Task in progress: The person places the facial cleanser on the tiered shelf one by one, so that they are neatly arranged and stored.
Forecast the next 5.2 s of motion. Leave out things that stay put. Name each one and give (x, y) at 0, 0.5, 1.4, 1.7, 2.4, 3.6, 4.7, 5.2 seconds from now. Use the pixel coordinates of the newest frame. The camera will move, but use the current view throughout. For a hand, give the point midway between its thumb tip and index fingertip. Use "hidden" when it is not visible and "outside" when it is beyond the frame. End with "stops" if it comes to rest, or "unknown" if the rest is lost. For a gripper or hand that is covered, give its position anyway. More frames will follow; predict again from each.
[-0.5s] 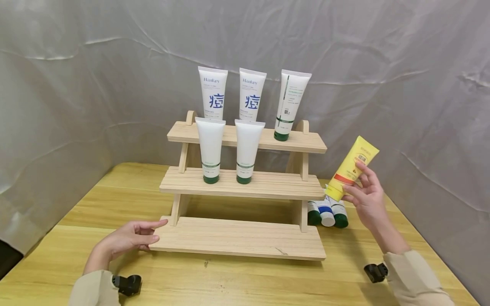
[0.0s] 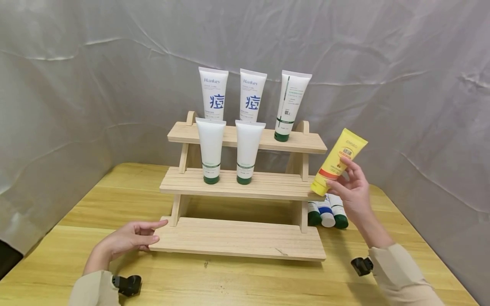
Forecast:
yellow cleanser tube: (338, 162) (318, 159) (289, 156) (286, 157) stops
right hand: (335, 168) (315, 165) (286, 164) (283, 164) (284, 170) (310, 186) (335, 195) (344, 195)

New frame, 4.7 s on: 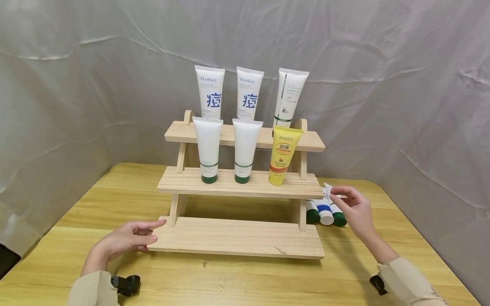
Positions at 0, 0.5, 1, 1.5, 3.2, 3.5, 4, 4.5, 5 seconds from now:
white cleanser tube with green cap: (336, 207) (336, 207) (336, 207) (336, 207) (345, 204) (351, 201) (355, 198) (352, 195) (342, 194)
right hand: (333, 193) (343, 193) (342, 197) (338, 200) (345, 199) (349, 198) (350, 195) (350, 194) (340, 197)

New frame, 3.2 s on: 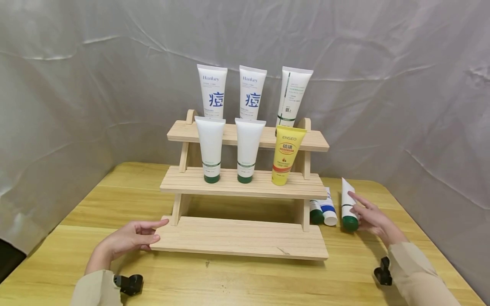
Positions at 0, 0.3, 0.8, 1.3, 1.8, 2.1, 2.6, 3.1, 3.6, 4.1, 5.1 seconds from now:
white cleanser tube with green cap: (349, 205) (356, 202) (360, 199) (357, 196) (347, 194) (333, 195) (304, 200) (272, 206) (249, 206) (230, 205) (201, 202)
right hand: (349, 200) (354, 198) (354, 195) (354, 194) (344, 198) (330, 202) (301, 208) (270, 211) (247, 211) (226, 210) (199, 210)

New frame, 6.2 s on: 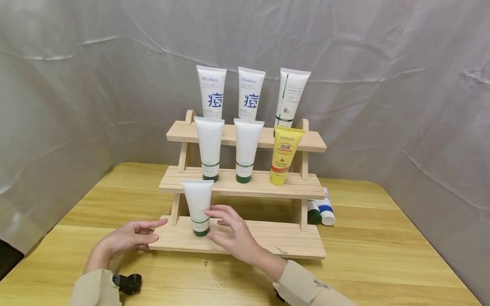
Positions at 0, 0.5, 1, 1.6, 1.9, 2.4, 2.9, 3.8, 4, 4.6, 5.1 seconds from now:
right hand: (207, 224) (224, 223) (250, 222) (280, 224) (293, 224) (315, 223) (327, 213) (328, 199) (328, 199) (323, 199) (324, 202)

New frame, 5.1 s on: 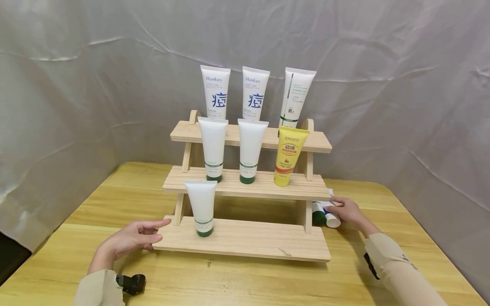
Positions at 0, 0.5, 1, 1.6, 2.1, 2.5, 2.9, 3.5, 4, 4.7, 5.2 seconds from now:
white cleanser tube with blue band: (330, 209) (331, 209) (343, 201) (353, 200) (358, 196) (350, 196) (332, 199) (310, 199) (287, 201) (257, 202) (248, 202)
right hand: (329, 204) (331, 204) (341, 198) (349, 199) (356, 198) (348, 200) (329, 204) (306, 206) (283, 208) (253, 210) (245, 213)

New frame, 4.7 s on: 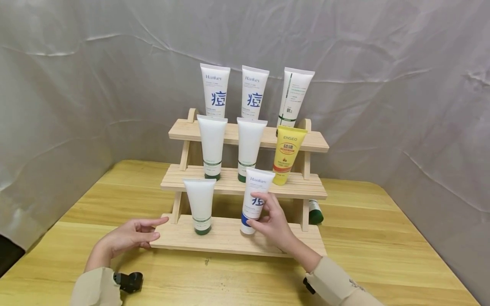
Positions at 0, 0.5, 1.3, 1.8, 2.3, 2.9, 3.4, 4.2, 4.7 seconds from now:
white cleanser tube with blue band: (255, 201) (247, 201) (244, 207) stops
right hand: (251, 208) (243, 211) (243, 218) (251, 224) (266, 226) (285, 225) (302, 224) (318, 213) (319, 205)

